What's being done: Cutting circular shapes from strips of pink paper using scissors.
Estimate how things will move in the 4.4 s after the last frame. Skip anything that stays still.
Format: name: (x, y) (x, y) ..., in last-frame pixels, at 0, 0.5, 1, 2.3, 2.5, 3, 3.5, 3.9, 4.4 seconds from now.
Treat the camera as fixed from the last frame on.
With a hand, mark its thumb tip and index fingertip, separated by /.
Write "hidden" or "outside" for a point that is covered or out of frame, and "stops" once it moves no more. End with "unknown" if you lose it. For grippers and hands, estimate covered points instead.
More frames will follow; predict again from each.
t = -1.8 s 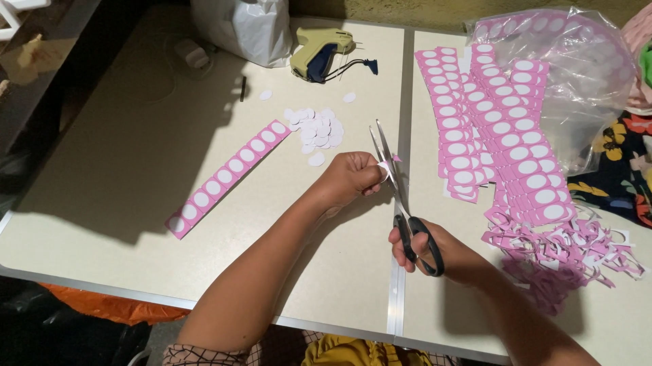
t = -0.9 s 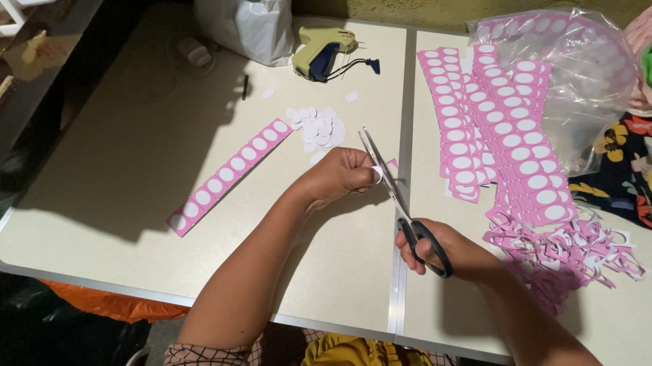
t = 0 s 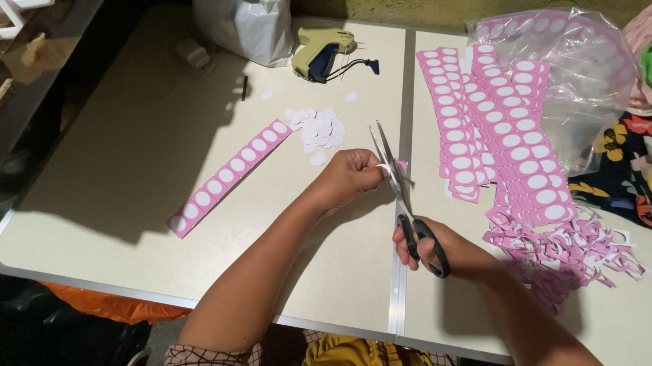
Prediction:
black-handled scissors: (403, 206) (402, 208) (402, 206) (471, 169) (492, 165) (510, 156) (423, 186) (432, 179) (411, 195)
pink paper strip with white ovals: (229, 177) (229, 177) (229, 177) (229, 177) (229, 177) (229, 177) (239, 177) (282, 158) (308, 167)
left hand: (385, 176)/(379, 179) (381, 179)/(374, 181) (379, 179)/(372, 181) (403, 206)/(390, 191) (447, 236)/(434, 219) (455, 276)/(478, 248) (278, 157)/(261, 135) (301, 155)/(296, 142) (333, 136)/(337, 134)
right hand: (424, 238)/(397, 241) (419, 246)/(400, 245) (411, 241)/(405, 243) (446, 195)/(448, 204) (461, 189)/(464, 195) (470, 179)/(479, 189) (407, 217)/(413, 223) (417, 207)/(419, 214) (410, 217)/(398, 226)

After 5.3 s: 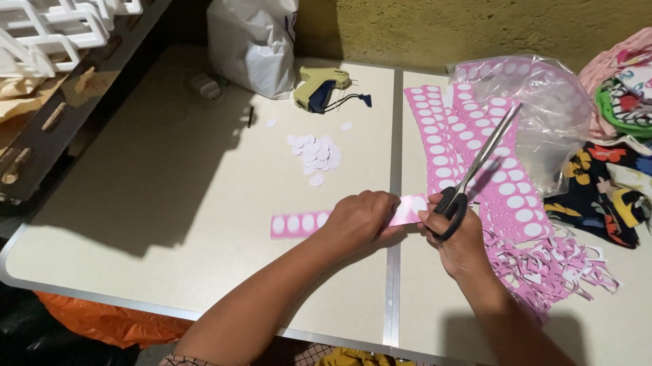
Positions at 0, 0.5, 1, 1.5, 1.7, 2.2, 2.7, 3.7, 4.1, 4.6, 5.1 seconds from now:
black-handled scissors: (468, 178) (397, 217) (391, 218) (391, 217) (391, 217) (391, 217) (390, 217) (390, 215) (411, 200) (406, 203) (405, 202)
pink paper strip with white ovals: (351, 218) (304, 178) (319, 186) (320, 189) (319, 190) (319, 192) (318, 193) (307, 199) (233, 191) (225, 189) (225, 189)
small pink paper piece with one white oval: hidden hidden hidden hidden hidden hidden hidden hidden (365, 184) (365, 184) (362, 200)
left hand: (401, 225)/(393, 201) (349, 167)/(335, 139) (364, 191)/(360, 160) (368, 189)/(361, 163) (366, 189)/(359, 163) (367, 191)/(360, 165) (365, 190)/(357, 165) (362, 190)/(353, 168) (270, 157)/(266, 154) (361, 191)/(362, 174) (350, 198)/(355, 195)
right hand: (421, 214)/(433, 200) (414, 255)/(386, 249) (408, 258)/(385, 255) (405, 256)/(385, 250) (407, 254)/(385, 251) (407, 249)/(385, 253) (401, 245)/(388, 253) (395, 238)/(393, 253) (409, 222)/(399, 234) (401, 226)/(394, 236) (400, 225)/(394, 236)

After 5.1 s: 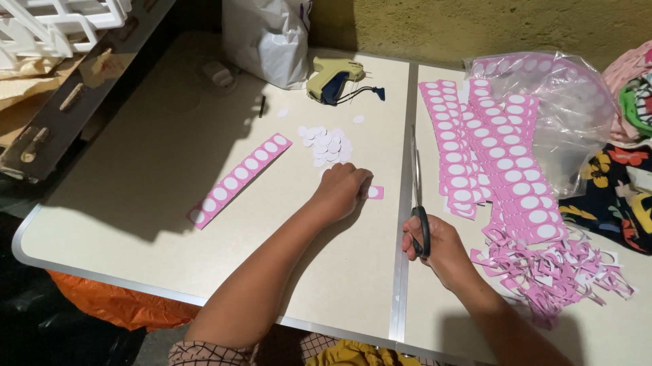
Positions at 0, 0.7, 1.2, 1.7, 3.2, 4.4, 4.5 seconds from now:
black-handled scissors: (418, 195) (402, 208) (395, 211) stops
small pink paper piece with one white oval: (374, 192) (373, 164) (379, 169) (378, 169) (374, 170) (373, 171) (377, 175)
left hand: (361, 190)/(366, 187) (369, 171)/(369, 174) (378, 180)/(373, 181) (378, 177)/(372, 181) (378, 180)/(368, 182) (377, 179)/(370, 181) (380, 184)/(372, 184)
right hand: (412, 218)/(405, 229) (414, 230)/(386, 242) (411, 240)/(379, 246) (415, 243)/(383, 245) (410, 239)/(387, 244) (409, 236)/(387, 247) (418, 237)/(387, 246)

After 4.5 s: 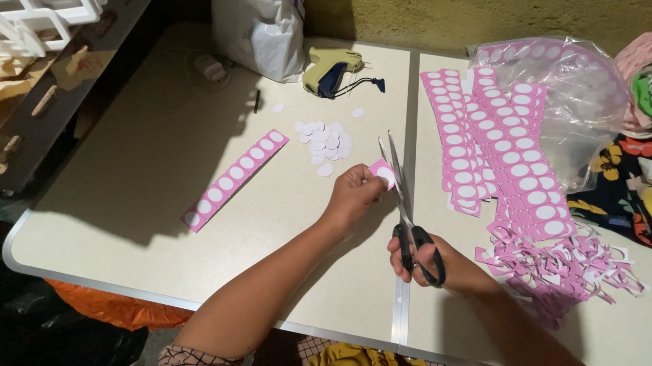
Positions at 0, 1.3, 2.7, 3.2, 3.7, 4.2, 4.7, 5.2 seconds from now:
right hand: (427, 242)/(393, 249) (423, 246)/(390, 247) (414, 245)/(396, 249) (425, 252)/(391, 254) (424, 250)/(392, 252) (427, 253)/(396, 254) (421, 255)/(396, 258) (414, 246)/(395, 247)

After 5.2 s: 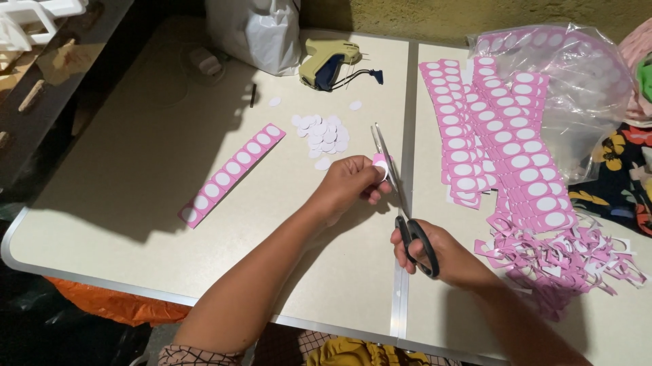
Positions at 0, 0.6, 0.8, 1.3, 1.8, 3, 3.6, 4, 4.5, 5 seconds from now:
small pink paper piece with one white oval: (380, 167) (384, 170) (382, 170) (380, 169) (376, 172) (386, 181) (384, 180) (380, 181) (388, 168) (383, 179)
left hand: (383, 172)/(376, 179) (389, 177)/(378, 183) (387, 177)/(377, 183) (385, 178)/(371, 183) (381, 179)/(368, 183) (389, 189)/(378, 191) (387, 189)/(377, 191) (380, 190)/(371, 192) (396, 174)/(388, 181) (384, 188)/(371, 190)
right hand: (414, 241)/(396, 243) (423, 243)/(391, 245) (420, 247)/(391, 245) (417, 248)/(391, 247) (417, 251)/(395, 250) (438, 259)/(396, 249) (434, 259)/(396, 249) (423, 263)/(397, 250) (412, 251)/(394, 234) (431, 262)/(393, 246)

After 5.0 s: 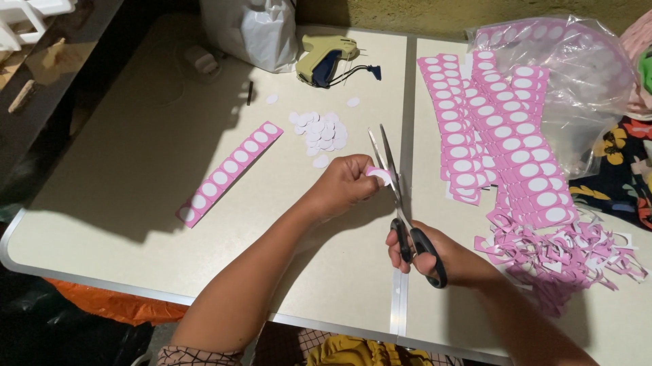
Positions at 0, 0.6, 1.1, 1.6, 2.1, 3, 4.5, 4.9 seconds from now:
left hand: (381, 185)/(369, 187) (381, 182)/(368, 186) (371, 190)/(360, 192) (380, 172)/(372, 177) (383, 186)/(372, 190) (375, 187)/(362, 189) (385, 183)/(376, 188) (380, 185)/(370, 188)
right hand: (429, 260)/(391, 244) (428, 258)/(392, 246) (426, 264)/(396, 254) (417, 253)/(395, 243) (432, 258)/(385, 243) (425, 263)/(389, 251) (431, 257)/(384, 242) (429, 263)/(387, 247)

